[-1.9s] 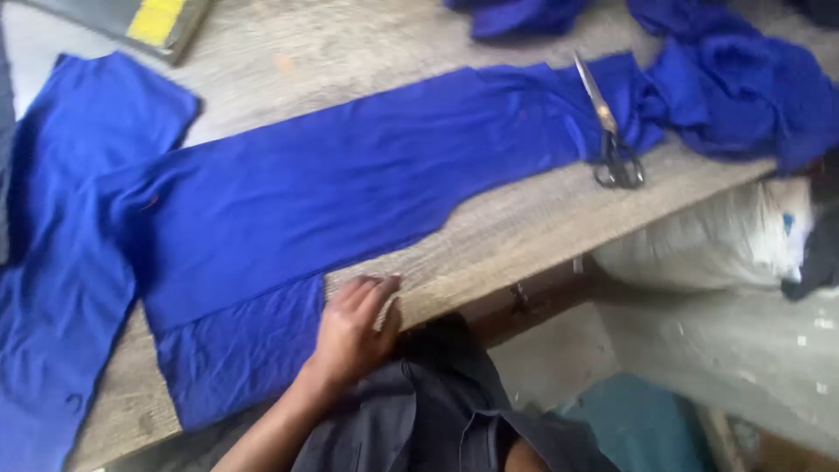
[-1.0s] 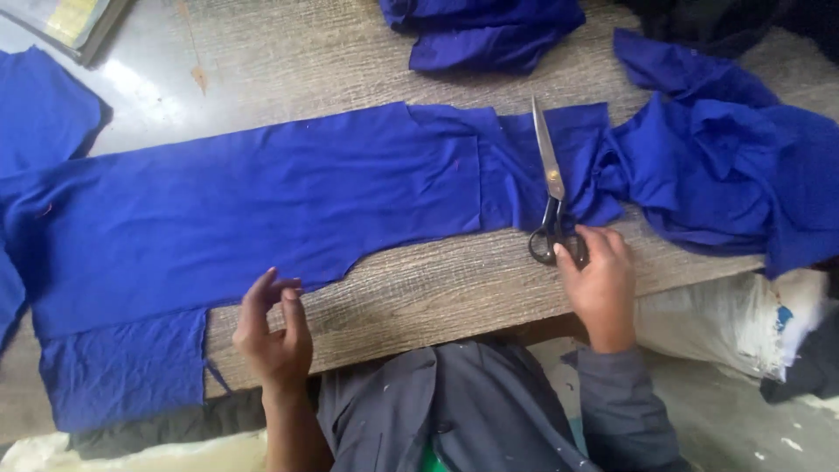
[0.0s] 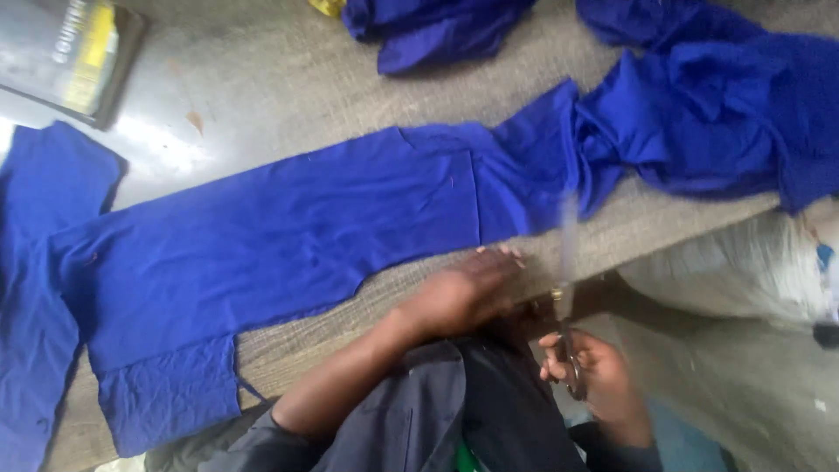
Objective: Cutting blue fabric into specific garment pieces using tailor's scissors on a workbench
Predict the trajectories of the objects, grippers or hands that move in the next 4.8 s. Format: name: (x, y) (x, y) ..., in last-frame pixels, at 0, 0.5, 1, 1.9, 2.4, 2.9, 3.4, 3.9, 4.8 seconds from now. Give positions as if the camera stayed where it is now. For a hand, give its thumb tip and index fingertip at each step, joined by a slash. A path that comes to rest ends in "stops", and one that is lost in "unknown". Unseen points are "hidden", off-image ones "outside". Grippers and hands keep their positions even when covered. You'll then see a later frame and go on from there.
black-handled tailor's scissors: (562, 299) (487, 348) (445, 302) (447, 270) (446, 247) (450, 221) (451, 213) (451, 189) (461, 193)
left hand: (509, 306)/(521, 267) (327, 208)/(287, 174) (285, 208)/(247, 175) (285, 198)/(247, 168) (281, 199)/(244, 168) (280, 196)/(242, 166) (279, 194)/(242, 164) (281, 195)/(243, 165) (473, 94)/(477, 88)
right hand: (549, 365)/(544, 347) (491, 400)/(482, 411) (444, 339)/(451, 371) (439, 308)/(441, 336) (437, 290)/(450, 313) (444, 265)/(453, 285) (448, 256)/(460, 277) (445, 233)/(458, 247) (452, 238)/(463, 259)

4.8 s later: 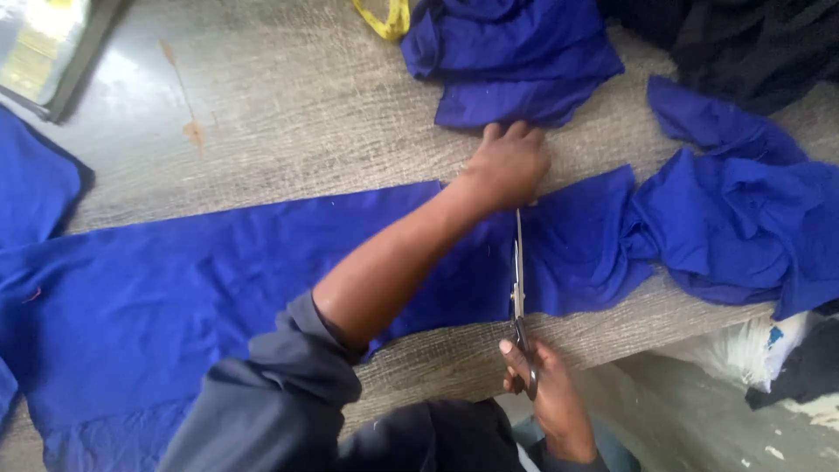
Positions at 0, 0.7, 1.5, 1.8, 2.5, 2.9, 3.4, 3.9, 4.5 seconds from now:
black-handled tailor's scissors: (518, 299) (518, 270) (569, 246) (569, 245) (553, 259) (533, 271) (517, 277) (511, 278) (507, 260)
left hand: (532, 177)/(535, 169) (498, 167)/(490, 172) (469, 256)/(463, 214) (467, 257)/(458, 214) (467, 258)/(460, 216) (467, 260)/(459, 214) (472, 263)/(465, 214) (483, 265)/(475, 218) (481, 267)/(473, 218)
right hand: (502, 343)/(511, 366) (504, 315)/(514, 336) (598, 289)/(599, 285) (596, 286)/(597, 283) (586, 298)/(579, 310) (546, 321)/(550, 331) (516, 330)/(529, 342) (507, 334)/(515, 346) (493, 306)/(495, 318)

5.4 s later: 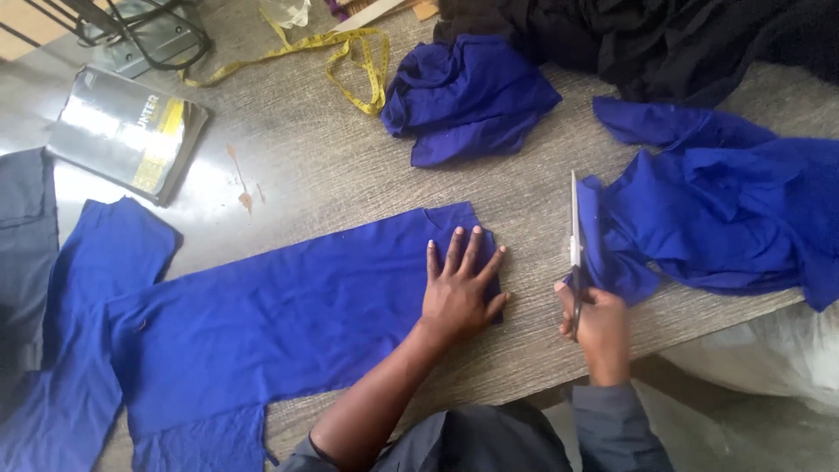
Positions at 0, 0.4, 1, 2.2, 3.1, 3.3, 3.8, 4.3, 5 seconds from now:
black-handled tailor's scissors: (575, 252) (567, 257) (517, 270) (435, 262) (438, 314) (444, 273) (451, 341) (655, 375) (533, 425)
long blue fabric garment panel: (288, 321) (288, 321) (288, 321) (345, 228) (351, 256) (345, 241) (339, 266) (370, 260) (390, 267)
large crumpled blue fabric remnant: (708, 216) (617, 272) stops
left hand: (509, 299)/(503, 249) (550, 336)/(534, 282) (391, 401)/(395, 396) unknown
right hand: (558, 287)/(566, 309) (551, 291)/(560, 315) (517, 312)/(529, 322) (434, 299)/(455, 286) (477, 357)/(469, 345) (482, 323)/(477, 313) (492, 394)/(489, 383) (717, 421)/(691, 394) outside

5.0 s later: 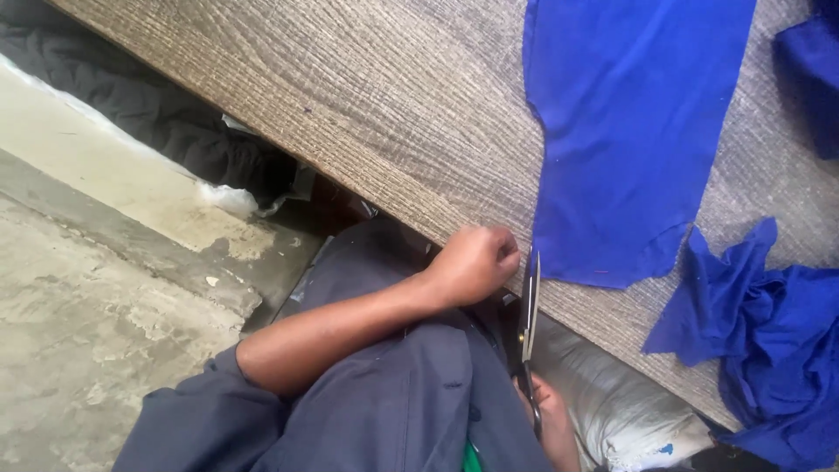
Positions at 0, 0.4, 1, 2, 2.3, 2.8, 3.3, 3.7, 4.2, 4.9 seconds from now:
black-handled tailor's scissors: (527, 341) (524, 339) (524, 331) (524, 312) (528, 315) (526, 298) (534, 283) (534, 285) (535, 264) (540, 245)
long blue fabric garment panel: (636, 105) (635, 117) (633, 113) (629, 101) (627, 104) (624, 102) (622, 96) (617, 79) (604, 68) (585, 46)
left hand: (512, 253)/(508, 260) (513, 256)/(507, 262) (508, 257)/(501, 264) (503, 259)/(500, 268) (512, 254)/(508, 253) (527, 238)/(518, 229) (518, 238)/(520, 238) (508, 246)/(516, 247) (509, 247)/(511, 251) (502, 252)/(506, 251)
right hand: (513, 383)/(511, 392) (507, 385)/(504, 389) (502, 372)/(501, 381) (498, 359)/(515, 384) (505, 359)/(512, 375) (500, 343)/(512, 373) (507, 330)/(518, 354) (511, 328)/(523, 350) (513, 309)/(528, 334) (526, 292)/(539, 312)

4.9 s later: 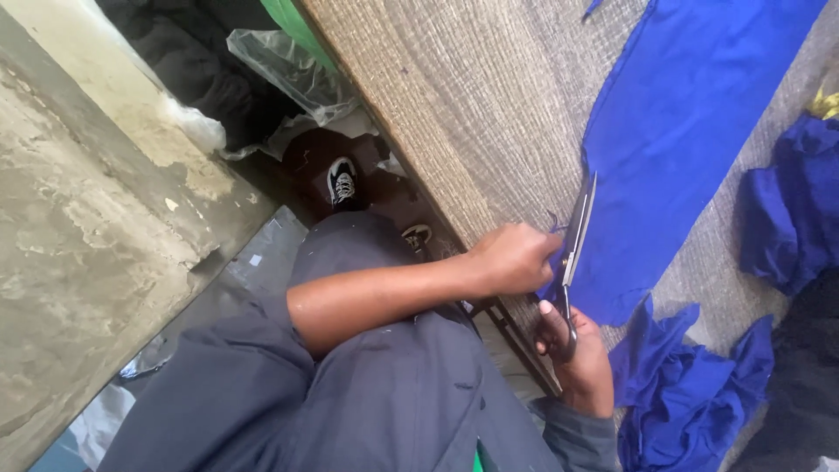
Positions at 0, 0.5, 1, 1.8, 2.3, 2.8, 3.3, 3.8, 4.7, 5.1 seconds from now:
black-handled tailor's scissors: (568, 266) (578, 264) (584, 304) (580, 305) (580, 293) (587, 285) (582, 270) (601, 275) (595, 292) (602, 328)
long blue fabric garment panel: (682, 118) (698, 117) (712, 116) (695, 109) (708, 89) (706, 89) (704, 88) (715, 77) (729, 86) (717, 121)
left hand: (540, 262)/(540, 263) (541, 266)/(540, 266) (561, 266)/(550, 261) (554, 297)/(542, 291) (572, 183)/(585, 183) (599, 164)/(596, 157) (576, 153)/(605, 163) (607, 163)/(595, 164) (588, 170)/(596, 173) (556, 285)/(548, 278)
right hand: (543, 303)/(548, 324) (554, 308)/(567, 327) (584, 350)/(582, 374) (583, 351)/(573, 365) (593, 336)/(574, 347) (593, 329)/(576, 340) (572, 313)/(572, 333) (618, 322)/(602, 336) (603, 341)/(588, 354) (608, 377)/(595, 382)

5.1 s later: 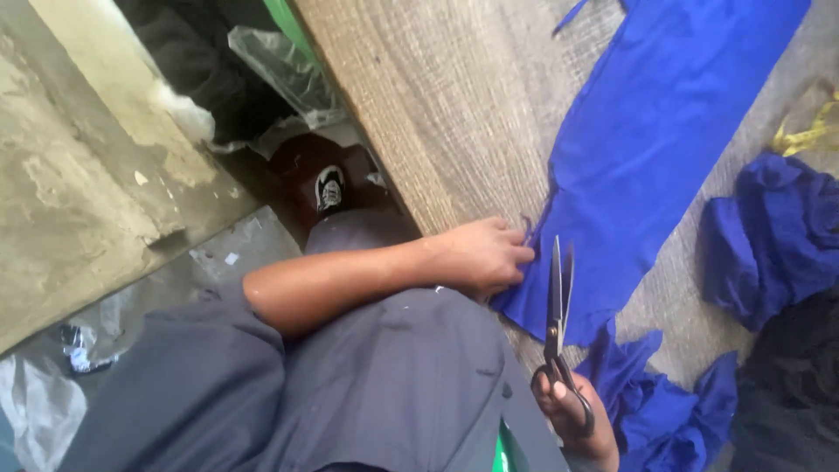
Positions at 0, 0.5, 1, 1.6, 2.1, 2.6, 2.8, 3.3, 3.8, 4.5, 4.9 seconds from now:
black-handled tailor's scissors: (553, 334) (549, 298) (559, 270) (569, 251) (576, 244) (582, 240) (585, 242) (584, 237) (573, 260) (638, 266) (729, 267)
long blue fabric garment panel: (662, 125) (677, 106) (683, 119) (687, 113) (698, 117) (706, 119) (711, 121) (689, 119) (688, 120) (661, 121) (672, 97)
left hand: (508, 284)/(501, 277) (550, 193)/(536, 197) (555, 192)/(554, 181) (562, 180)/(552, 189) (572, 181)/(556, 191) (576, 183)/(558, 194) (576, 186)/(556, 196) (569, 193)/(555, 197) (519, 202)/(516, 203) (501, 185)/(500, 182) (584, 173)/(591, 164)
right hand: (554, 384)/(543, 392) (547, 346)/(533, 359) (554, 315)/(556, 340) (561, 298)/(567, 320) (563, 288)/(577, 316) (574, 284)/(586, 310) (575, 284)/(597, 306) (580, 286)/(597, 302) (574, 307)/(602, 322) (573, 313)/(583, 309) (640, 340)/(641, 323)

